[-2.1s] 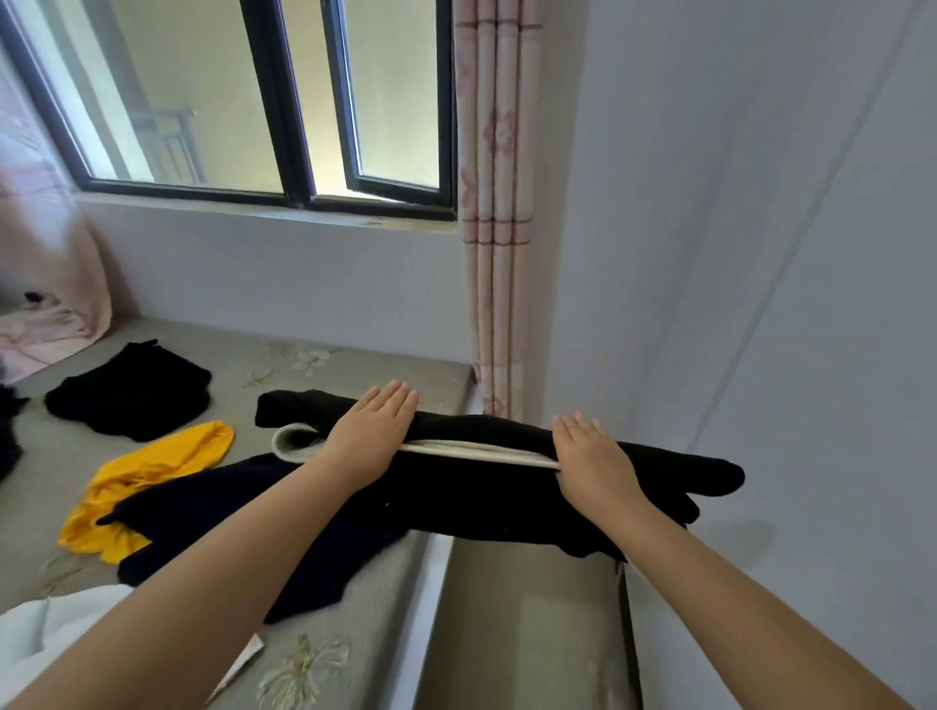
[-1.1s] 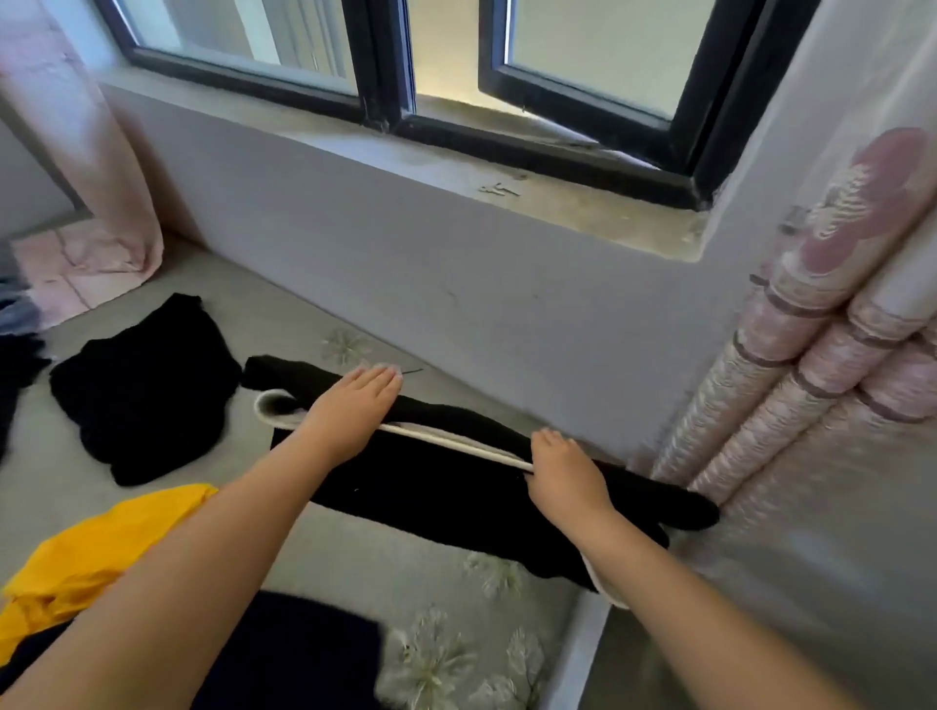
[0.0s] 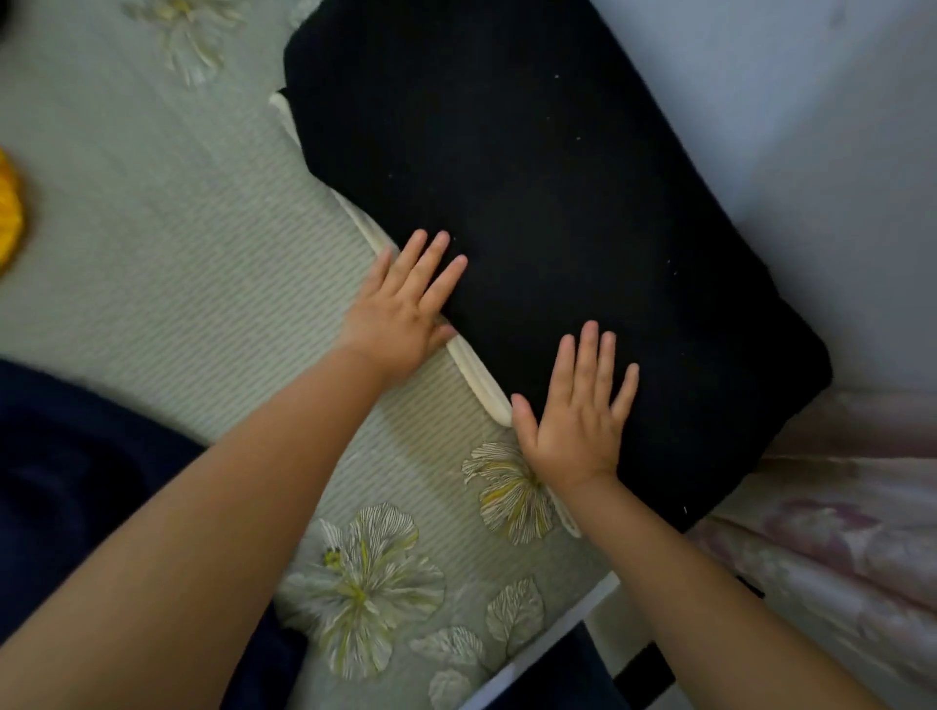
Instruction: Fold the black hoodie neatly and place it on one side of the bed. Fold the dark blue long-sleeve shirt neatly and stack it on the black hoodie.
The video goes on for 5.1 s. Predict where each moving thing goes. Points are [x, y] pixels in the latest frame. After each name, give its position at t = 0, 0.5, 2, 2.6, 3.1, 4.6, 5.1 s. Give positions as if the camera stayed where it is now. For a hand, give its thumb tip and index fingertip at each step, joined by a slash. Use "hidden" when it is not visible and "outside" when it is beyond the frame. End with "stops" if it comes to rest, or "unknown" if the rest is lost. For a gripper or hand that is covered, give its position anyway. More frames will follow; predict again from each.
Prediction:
dark blue long-sleeve shirt: [88, 498] [88, 498] [145, 564] [194, 526] [185, 536] hidden outside
left hand: [456, 321]/[458, 247] [222, 612]/[149, 578] outside outside outside unknown
right hand: [517, 394]/[570, 345] [343, 541]/[313, 494] outside [298, 638]/[305, 624] [270, 636]/[294, 672] unknown

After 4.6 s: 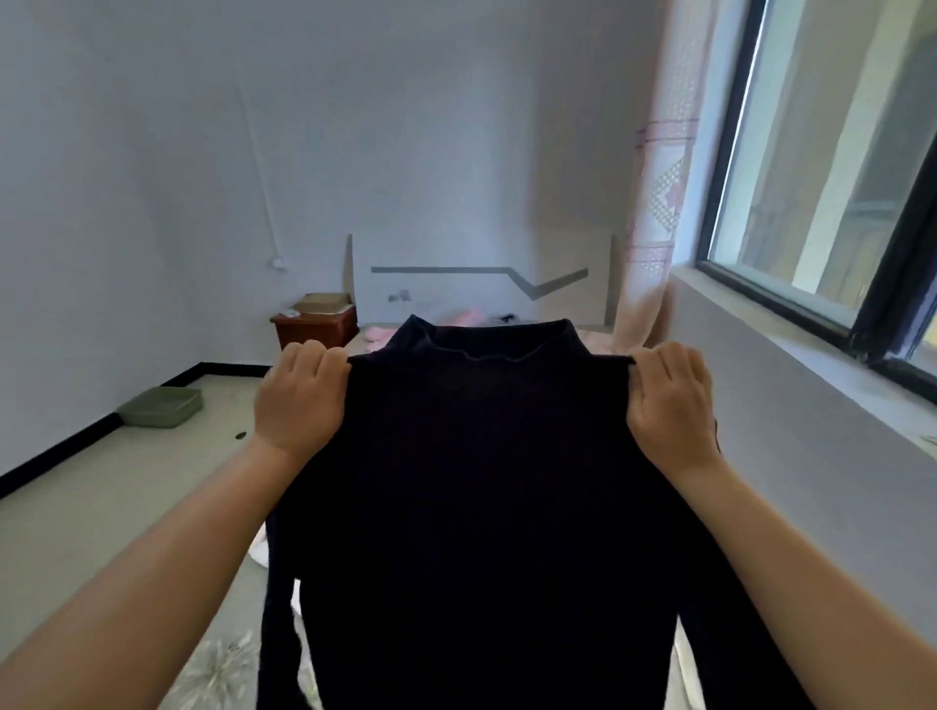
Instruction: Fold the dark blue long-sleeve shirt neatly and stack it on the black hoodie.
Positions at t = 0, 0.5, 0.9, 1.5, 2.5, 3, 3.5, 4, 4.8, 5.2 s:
dark blue long-sleeve shirt: [490, 542] [464, 571] [472, 591] [479, 590] [490, 605] [494, 598] [472, 624] [482, 621] [493, 608] [489, 610]
left hand: [345, 363]/[335, 368] [394, 458]/[383, 469] [426, 501]/[417, 511] [428, 514]/[422, 517] [510, 593]/[503, 567] [478, 580]/[471, 560] [420, 602]/[418, 586] [430, 573]/[428, 572] [462, 545]/[459, 547] [430, 558]/[423, 557]
right hand: [643, 363]/[640, 368] [564, 473]/[560, 476] [546, 517]/[547, 521] [526, 509]/[533, 510] [677, 584]/[680, 571] [593, 539]/[588, 524] [559, 647]/[541, 615] [583, 614]/[584, 597] [591, 528]/[591, 533] [557, 616]/[555, 580]

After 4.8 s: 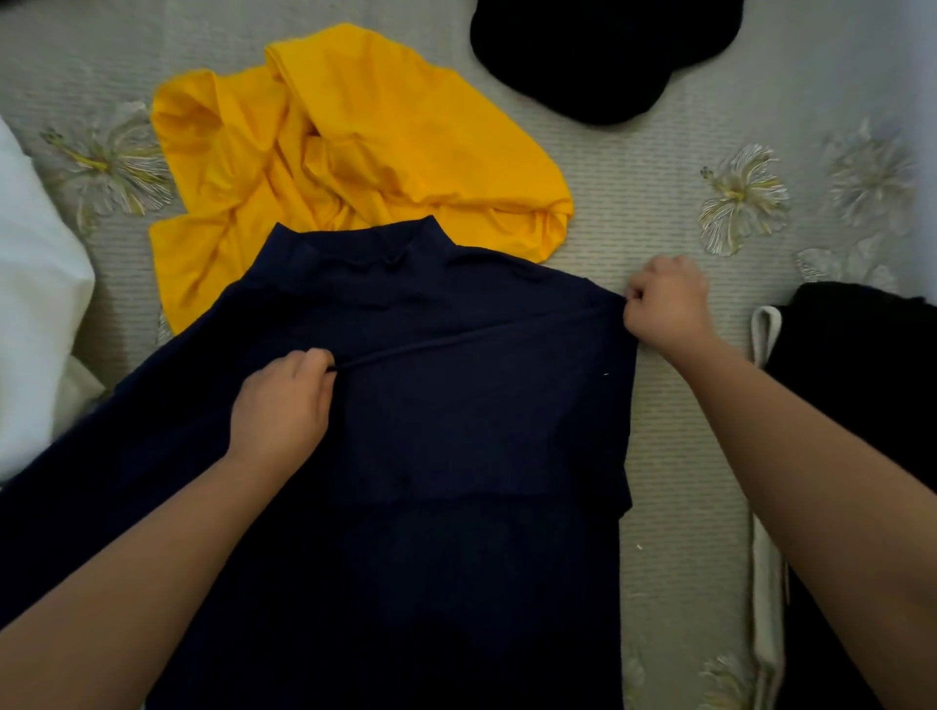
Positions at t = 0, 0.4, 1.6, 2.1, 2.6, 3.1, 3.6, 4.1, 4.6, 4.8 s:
dark blue long-sleeve shirt: [417, 490] [410, 503] [410, 556] [364, 589] [354, 637] [416, 618] [402, 563] [395, 553] [401, 508] [403, 515]
left hand: [326, 368]/[320, 363] [236, 438]/[220, 418] outside outside outside [345, 616]/[337, 540] [200, 577]/[219, 543] [124, 429]/[148, 418] [190, 420]/[195, 366] [218, 611]/[229, 520]
right hand: [643, 293]/[634, 293] [549, 503]/[550, 432] [341, 584]/[325, 520] [344, 589]/[323, 520] [397, 632]/[379, 550] [598, 644]/[605, 595] [537, 531]/[529, 507] [554, 527]/[520, 520] [618, 434]/[632, 382] [571, 500]/[543, 417]

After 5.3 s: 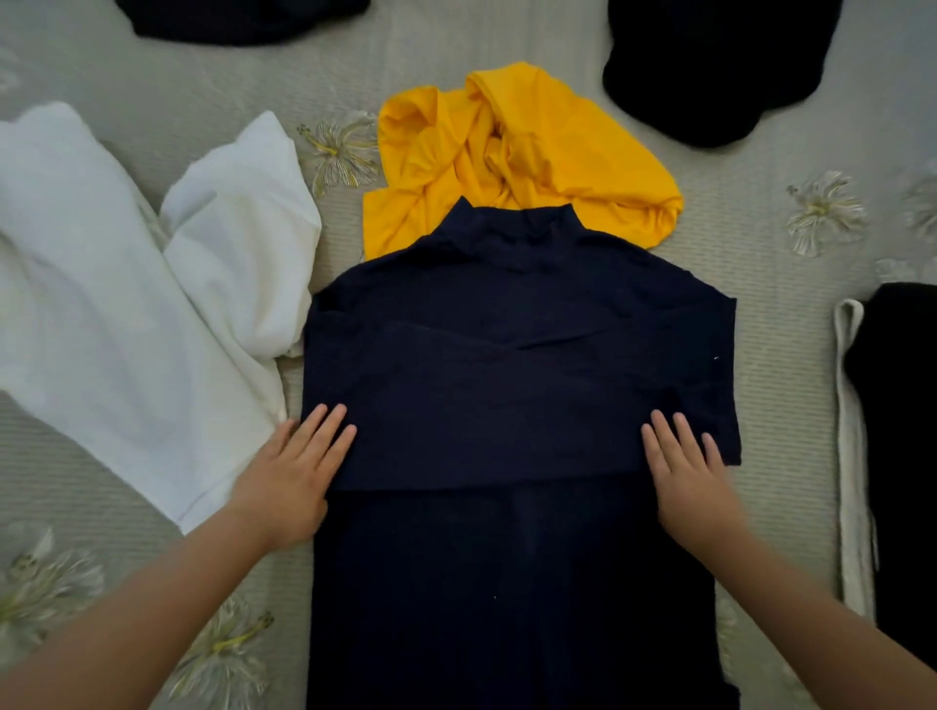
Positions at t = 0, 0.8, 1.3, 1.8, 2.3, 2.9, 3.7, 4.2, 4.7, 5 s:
dark blue long-sleeve shirt: [512, 476] [512, 440] [518, 458] [502, 456] [516, 497] [541, 490] [524, 496] [526, 529] [524, 584] [529, 629]
left hand: [323, 485]/[349, 410] [304, 307]/[305, 323] [443, 440]/[411, 405] [448, 692]/[399, 660] outside [437, 665]/[440, 635] [445, 688]/[413, 603] [463, 661]/[476, 603] outside outside
right hand: [667, 475]/[649, 414] [665, 337]/[661, 335] [651, 464]/[663, 432] outside outside [784, 631]/[780, 612] outside outside outside outside

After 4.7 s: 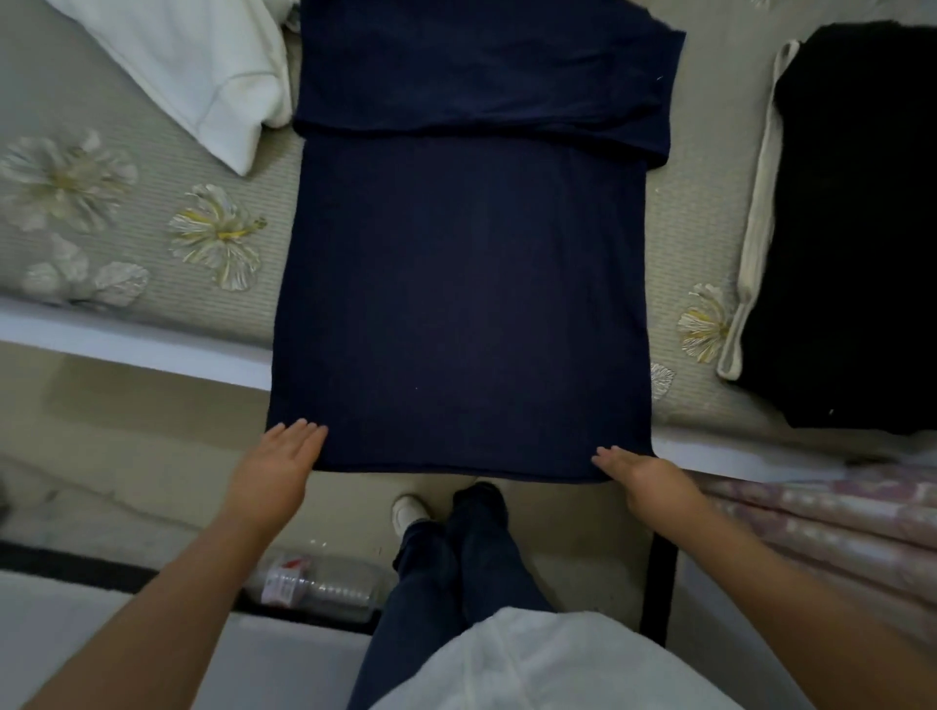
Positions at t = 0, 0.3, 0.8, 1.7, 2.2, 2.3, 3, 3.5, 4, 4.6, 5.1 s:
dark blue long-sleeve shirt: [468, 212] [469, 244] [477, 159] [483, 137] [483, 137] [486, 146] [480, 114] [494, 110] [580, 150] [571, 151] [529, 170]
left hand: [260, 480]/[299, 447] [287, 495]/[321, 445] [260, 209]/[285, 182] [322, 69]/[329, 70] outside outside [465, 160]/[430, 182] [565, 103]/[601, 80] [666, 52]/[670, 63] [487, 56]/[500, 63] [400, 124]/[404, 120]
right hand: [628, 476]/[582, 435] [641, 510]/[593, 478] [712, 229]/[689, 203] [670, 73]/[658, 75] outside [617, 7]/[616, 7] [609, 176]/[624, 173] [613, 222]/[624, 238] [710, 240]/[727, 235] [619, 244]/[618, 208] [466, 309]/[487, 289]

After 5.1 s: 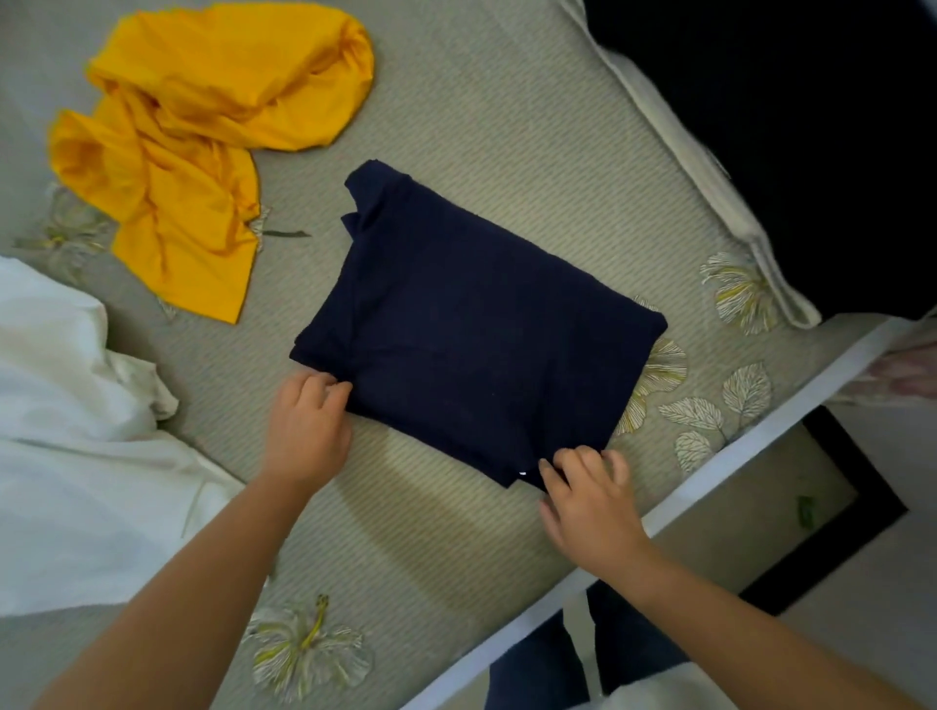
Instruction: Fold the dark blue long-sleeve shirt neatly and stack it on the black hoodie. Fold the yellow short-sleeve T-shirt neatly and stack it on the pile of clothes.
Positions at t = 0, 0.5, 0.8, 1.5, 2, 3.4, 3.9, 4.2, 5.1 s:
dark blue long-sleeve shirt: [476, 329] [480, 323] [480, 315] outside outside hidden [776, 60] stops
yellow T-shirt: [198, 132] [198, 132] [198, 132] [198, 132] [198, 132] [258, 131] [411, 242] [436, 275] [472, 332]
left hand: [339, 411]/[333, 397] [369, 391]/[399, 355] [351, 399]/[392, 351] outside [707, 131]/[753, 68] [226, 341]/[185, 324] [289, 340]/[252, 335] [485, 434]/[473, 427] [410, 483]/[375, 444]
right hand: [549, 494]/[550, 463] [528, 474]/[526, 408] [582, 434]/[548, 385] outside [807, 205]/[835, 140] [228, 212]/[205, 207] [540, 358]/[514, 344] [619, 354]/[594, 342] [502, 319]/[489, 268]

